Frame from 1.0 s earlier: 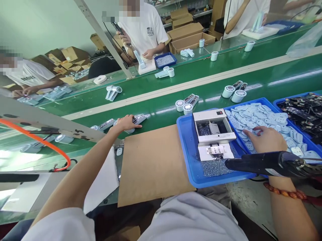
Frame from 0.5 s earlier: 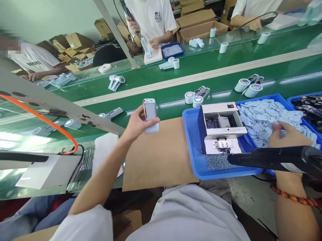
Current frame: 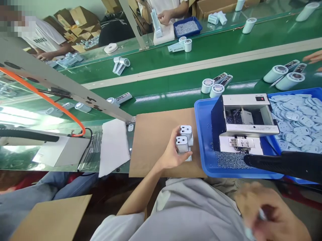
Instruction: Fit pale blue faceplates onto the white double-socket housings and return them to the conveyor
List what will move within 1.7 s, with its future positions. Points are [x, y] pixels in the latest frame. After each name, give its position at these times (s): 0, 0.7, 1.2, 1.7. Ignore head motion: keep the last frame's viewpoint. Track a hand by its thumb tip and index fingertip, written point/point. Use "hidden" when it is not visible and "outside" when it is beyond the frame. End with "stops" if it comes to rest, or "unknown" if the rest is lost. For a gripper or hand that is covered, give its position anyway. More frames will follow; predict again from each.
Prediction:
pair of white socket housings: [184, 142] [189, 155] [188, 155] [193, 153]
pale blue faceplate: [249, 232] [188, 146] [188, 147] [195, 146]
pale blue faceplate: [262, 214] [202, 151] [200, 147] [223, 145]
left hand: [194, 153]/[185, 128] [207, 165]/[188, 141] [203, 165]/[186, 150] [208, 161]/[194, 146]
right hand: [236, 220]/[233, 219] [187, 139]/[191, 147] [197, 140]/[194, 146] [224, 149]/[226, 159]

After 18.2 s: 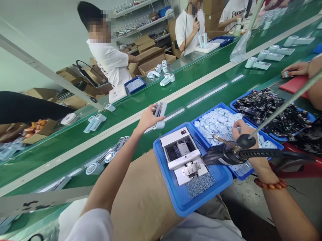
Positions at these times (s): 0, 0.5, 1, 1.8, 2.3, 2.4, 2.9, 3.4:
pair of white socket housings: [159, 115] [147, 195] [162, 203] [163, 203] [161, 201] [162, 203] [164, 195] [154, 196]
pale blue faceplate: hidden hidden hidden [161, 194] [161, 191] [161, 193] [163, 184] [150, 190]
pale blue faceplate: hidden hidden hidden [163, 188] [152, 214] [154, 216] [160, 206] [156, 202]
left hand: [164, 118]/[156, 108] [157, 200]/[144, 183] [176, 207]/[158, 190] [178, 206]/[155, 204] [175, 202]/[157, 203] [174, 202]/[157, 203] [174, 202]/[165, 194] [169, 208]/[147, 193]

